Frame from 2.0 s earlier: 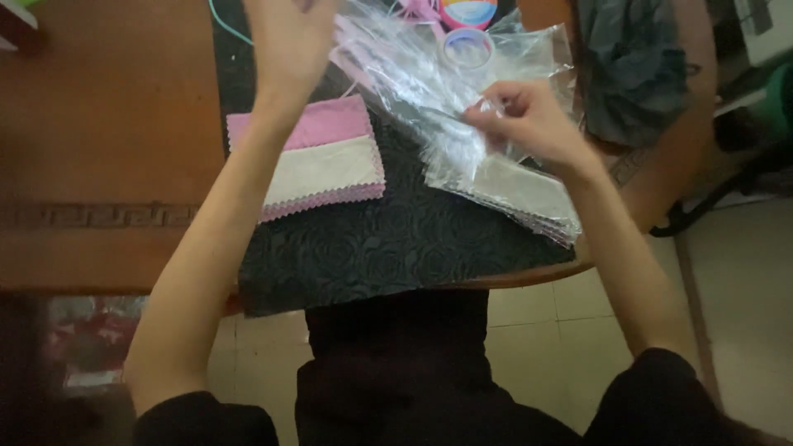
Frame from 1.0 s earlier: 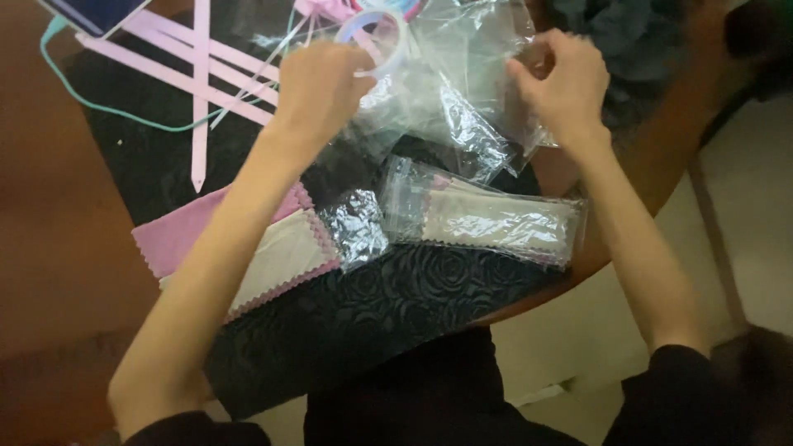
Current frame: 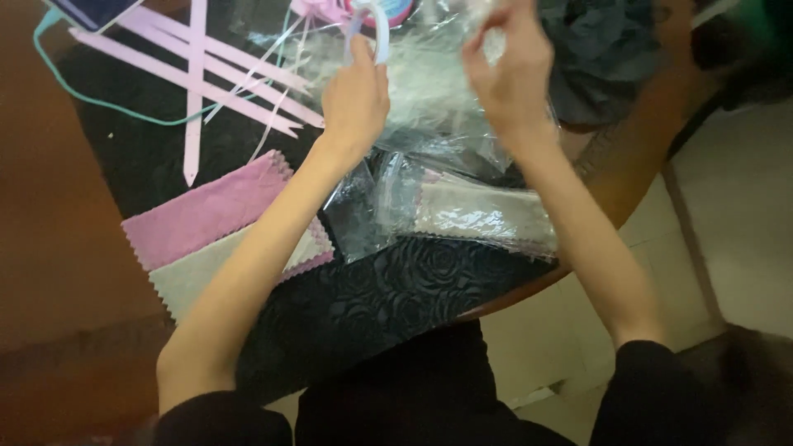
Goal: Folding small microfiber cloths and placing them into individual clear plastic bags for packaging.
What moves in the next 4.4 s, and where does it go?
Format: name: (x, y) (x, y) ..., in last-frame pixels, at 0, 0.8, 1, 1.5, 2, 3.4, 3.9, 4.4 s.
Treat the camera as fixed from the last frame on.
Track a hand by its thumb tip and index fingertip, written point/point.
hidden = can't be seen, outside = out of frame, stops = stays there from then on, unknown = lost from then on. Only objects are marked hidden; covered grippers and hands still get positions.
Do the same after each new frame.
roll of tape: (368, 28) hidden hidden hidden (375, 54) hidden hidden hidden
clear plastic bag: (357, 213) (357, 213) (357, 213) (357, 213) (357, 213) (387, 315) (390, 306) (393, 302)
pile of empty clear plastic bags: (440, 87) (428, 75) (427, 177) stops
left hand: (378, 66)/(369, 57) outside (254, 0)/(295, 35) (251, 17)/(266, 56) (385, 83)/(379, 56) (311, 338)/(304, 322) (316, 327)/(301, 328) (348, 340)/(341, 344)
right hand: (480, 36)/(484, 27) (413, 103)/(410, 92) (449, 73)/(458, 47) (491, 25)/(491, 31) (424, 95)/(413, 82) (460, 265)/(460, 239) (358, 349)/(334, 322) (358, 353)/(340, 321)

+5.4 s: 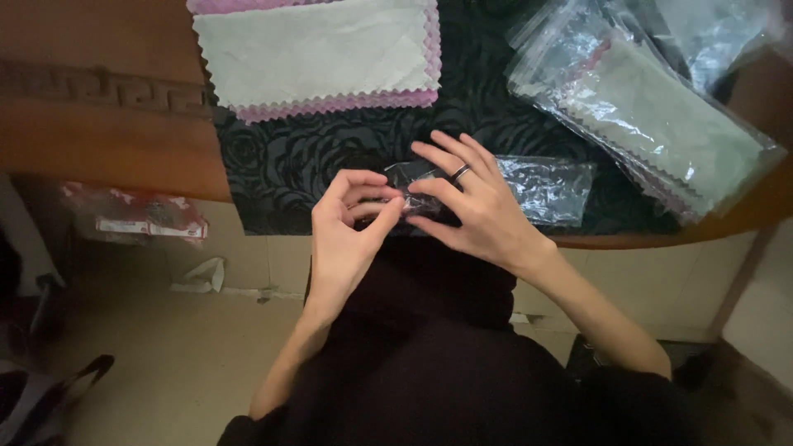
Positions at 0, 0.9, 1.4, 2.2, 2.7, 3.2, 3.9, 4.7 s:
clear plastic bag: (502, 191) (518, 186) (520, 185) (528, 185) (531, 191) (486, 217) (470, 224) (489, 222)
folded white microfiber cloth: (315, 52) (332, 49) (367, 192) (363, 188) (364, 188) (368, 186) (379, 195) (384, 209)
left hand: (402, 202)/(387, 178) (354, 14)/(329, 8) (357, 219)/(341, 213) (380, 185)/(366, 162) (380, 184)/(366, 167) (385, 185)/(379, 177) (395, 195)/(397, 179) (420, 187)/(410, 179)
right hand: (408, 216)/(407, 188) (428, 208)/(431, 166) (426, 209)/(428, 161) (425, 185)/(414, 174) (436, 192)/(433, 188) (429, 186)/(437, 186) (427, 198)/(412, 182) (435, 198)/(418, 152)

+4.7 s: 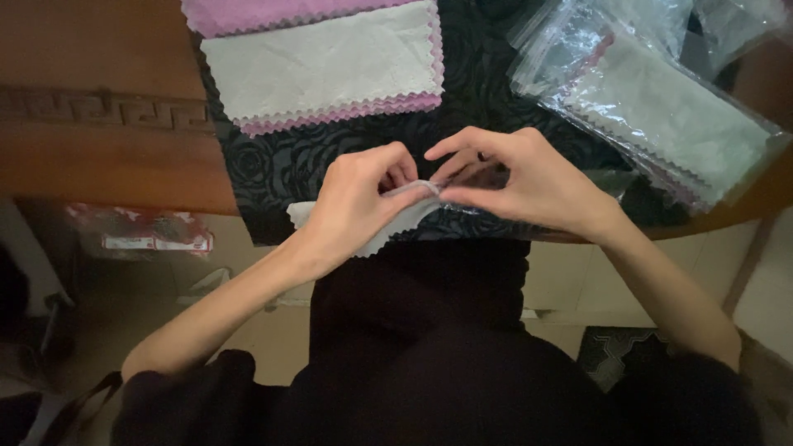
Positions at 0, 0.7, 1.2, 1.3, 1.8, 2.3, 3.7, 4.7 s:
clear plastic bag: (498, 221) (498, 237) (496, 231) (492, 225) (491, 241) (486, 281) hidden (540, 250)
folded white microfiber cloth: (390, 213) (403, 210) (401, 215) (402, 212) (404, 207) (377, 194) (432, 309) (497, 214)
left hand: (426, 189)/(416, 181) (432, 221)/(428, 190) (425, 234)/(423, 203) (428, 232)/(425, 195) (448, 195)/(432, 147) (431, 254)/(414, 216) (455, 396)/(448, 360) (530, 229)/(533, 204)
right hand: (442, 200)/(423, 155) (457, 238)/(419, 159) (469, 189)/(468, 205) (463, 195)/(459, 197) (448, 228)/(430, 207) (455, 272)/(443, 242) (454, 350)/(452, 326) (529, 267)/(528, 242)

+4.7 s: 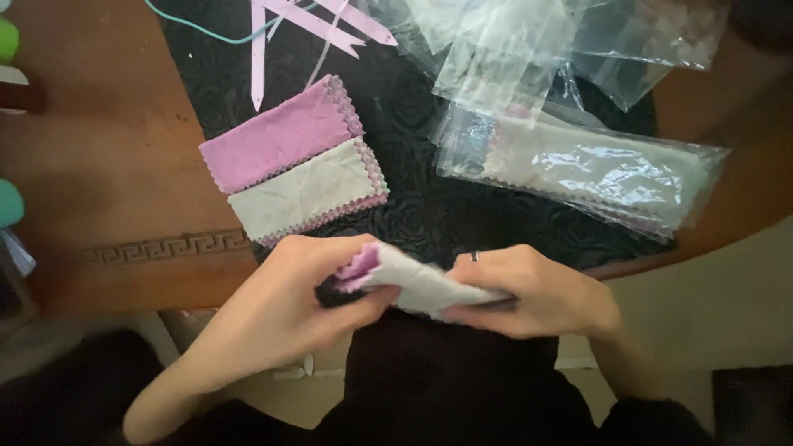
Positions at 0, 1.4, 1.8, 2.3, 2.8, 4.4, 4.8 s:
clear plastic bag: (477, 304) (413, 344) (523, 226) (589, 175) (571, 180) stops
folded white microfiber cloth: (415, 282) (411, 340) (530, 226) (593, 177) stops
left hand: (395, 298)/(394, 280) (393, 416)/(392, 397) (377, 180)/(382, 198) (490, 152)/(482, 155) unknown
right hand: (452, 322)/(445, 301) (431, 313)/(412, 290) (605, 264)/(612, 252) (687, 208)/(749, 163) (692, 268)/(732, 202) outside/(657, 5) outside

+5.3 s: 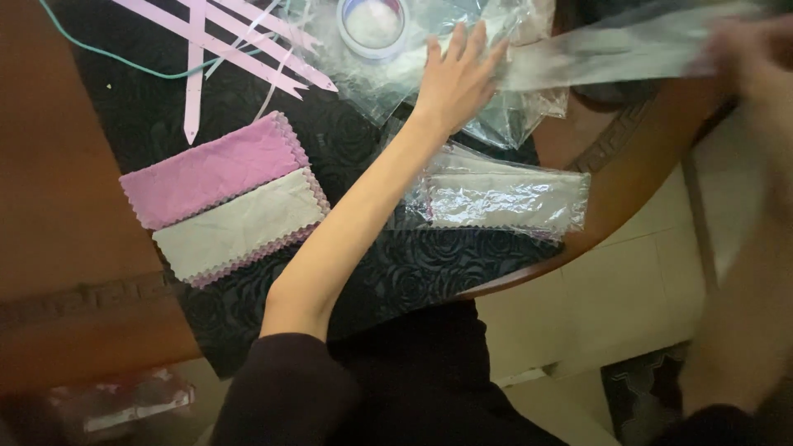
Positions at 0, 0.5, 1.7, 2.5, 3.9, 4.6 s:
clear plastic bag: (619, 52) (669, 102) (388, 275) (386, 274) (365, 269) (375, 260)
left hand: (495, 85)/(506, 36) (491, 170)/(491, 67) (335, 289)/(316, 287) (330, 285)/(320, 295) (308, 288)/(291, 280) (312, 293)/(312, 291)
right hand: (718, 17)/(706, 52) (788, 208)/(786, 168) (363, 307)/(356, 281) (370, 298)/(360, 283) (359, 299)/(350, 280) (330, 307)/(324, 287)

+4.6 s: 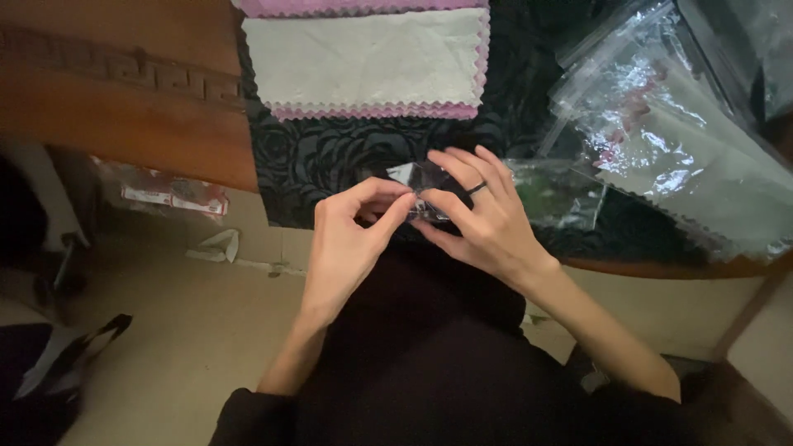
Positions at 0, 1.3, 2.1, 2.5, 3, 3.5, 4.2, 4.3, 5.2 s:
clear plastic bag: (502, 192) (525, 213) (530, 214) (541, 214) (527, 215) (485, 258) (502, 322) (505, 334) (499, 429)
folded pink microfiber cloth: (353, 6) hidden (373, 213) (386, 199) (398, 197) (425, 214) (387, 222) (382, 230) (440, 335)
right hand: (416, 214)/(423, 193) (440, 223)/(450, 195) (438, 226)/(446, 181) (439, 198)/(431, 198) (428, 239)/(431, 229) (445, 248)/(434, 209) (457, 345)/(457, 291) (461, 353)/(458, 319) (464, 425)/(493, 410)

